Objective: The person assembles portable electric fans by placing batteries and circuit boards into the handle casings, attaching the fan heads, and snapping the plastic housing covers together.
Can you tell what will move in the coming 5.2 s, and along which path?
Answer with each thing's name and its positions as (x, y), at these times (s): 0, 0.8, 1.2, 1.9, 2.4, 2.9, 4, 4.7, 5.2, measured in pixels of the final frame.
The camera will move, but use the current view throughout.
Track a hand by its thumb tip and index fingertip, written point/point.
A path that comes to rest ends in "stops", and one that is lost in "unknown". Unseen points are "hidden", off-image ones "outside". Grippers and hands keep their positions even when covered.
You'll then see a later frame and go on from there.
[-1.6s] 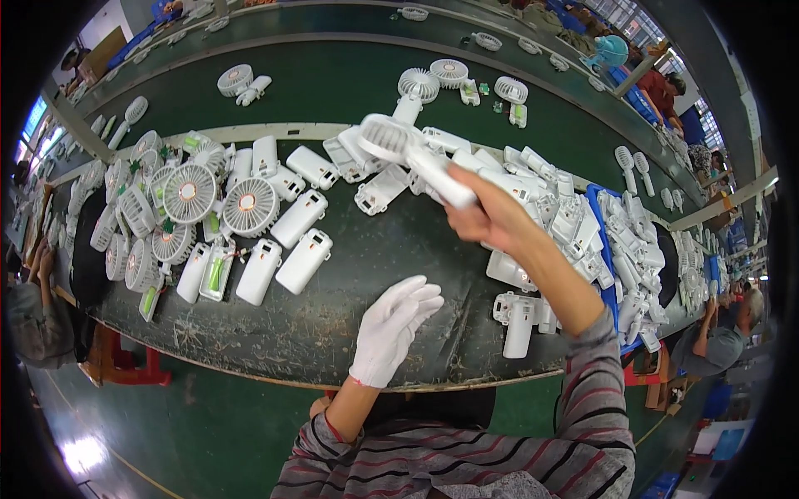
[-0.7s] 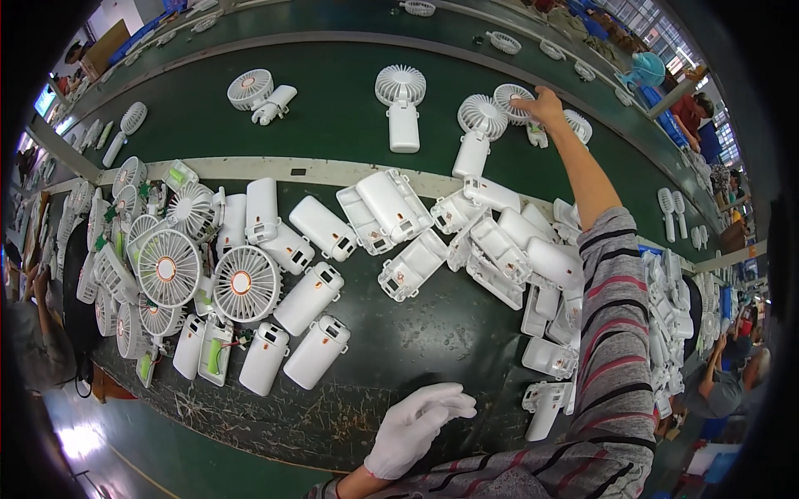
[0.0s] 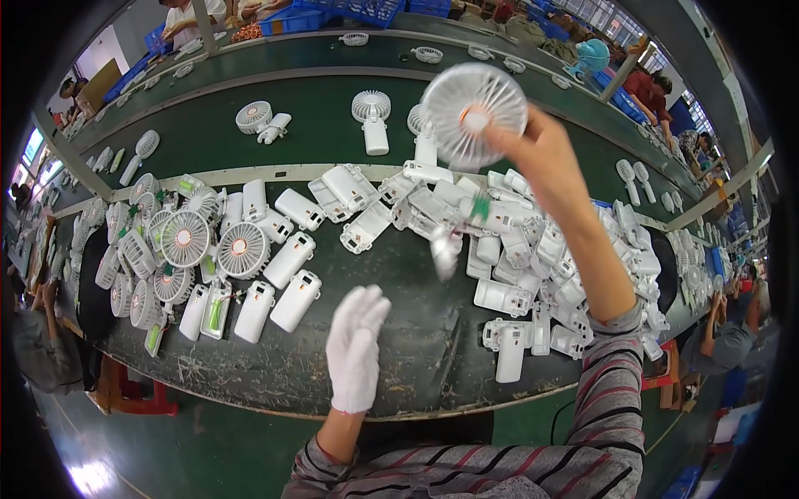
round white fan head: (473, 116) (328, 316) (333, 318) (335, 319) (333, 316) (339, 320) (338, 315) stops
open handle casing with green battery: (446, 252) (395, 349) stops
left hand: (368, 328)/(363, 290) (325, 299)/(341, 277) (327, 300)/(343, 277) (328, 301)/(344, 278) (332, 301)/(344, 279) (342, 302)/(358, 286) stops
right hand: (482, 136)/(480, 119) outside outside outside outside/(602, 496) (587, 474)/(572, 467) (608, 425)/(589, 426) (631, 419)/(615, 426) (662, 433)/(646, 444)

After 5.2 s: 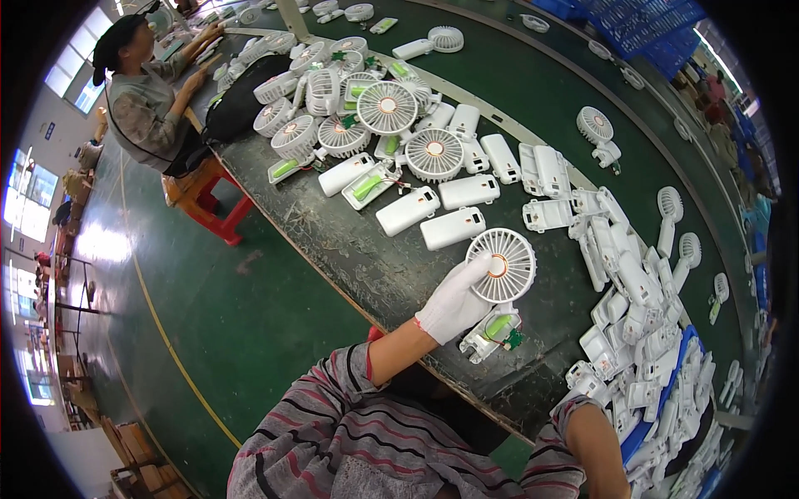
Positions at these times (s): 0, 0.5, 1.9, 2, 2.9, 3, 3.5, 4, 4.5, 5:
round white fan head: (501, 264) (507, 284) (659, 351) (661, 348) (617, 355) (590, 372) (592, 304) (581, 311) (566, 316) (521, 268)
open handle casing with green battery: (491, 333) (486, 335) (536, 367) (538, 366) (514, 304) (515, 300) (527, 342) (522, 367) (509, 379) (493, 338)
left hand: (487, 255)/(507, 251) (502, 276)/(514, 256) (547, 382)/(556, 364) (549, 375)/(558, 361) (532, 295)/(534, 304) (535, 303)/(535, 301) (536, 356)/(551, 348) (529, 377)/(550, 364) (536, 342)/(541, 348) (506, 300)/(521, 308)
right hand: outside (617, 405)/(643, 387) (649, 375)/(679, 315) (652, 371)/(679, 315) (588, 390)/(645, 324) (562, 405)/(616, 335) (598, 306)/(596, 279) (580, 317)/(580, 294) (565, 321)/(567, 300) (538, 331)/(548, 309)

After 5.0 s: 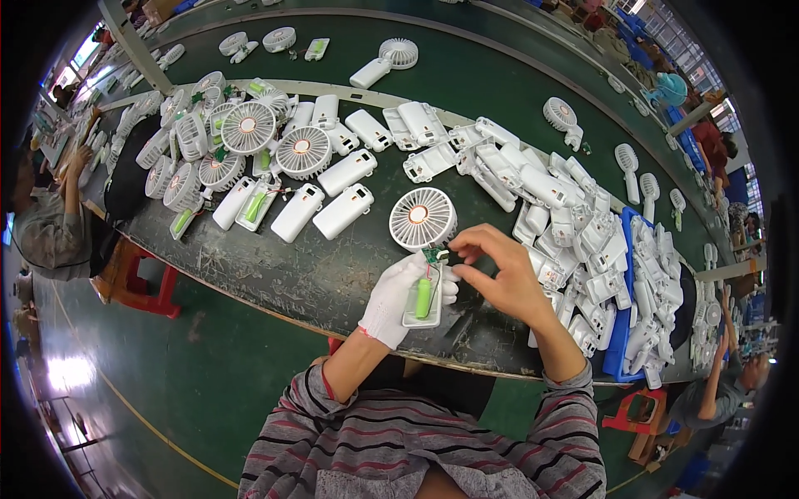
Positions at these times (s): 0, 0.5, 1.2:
round white fan head: (422, 220) (422, 223) (438, 248)
open handle casing with green battery: (424, 296) (440, 308) (453, 324)
left hand: (420, 255)/(440, 257) (428, 261)/(443, 256) (436, 283)/(446, 284)
right hand: (461, 271)/(460, 246) (453, 292)/(452, 283) (463, 295)/(461, 289)

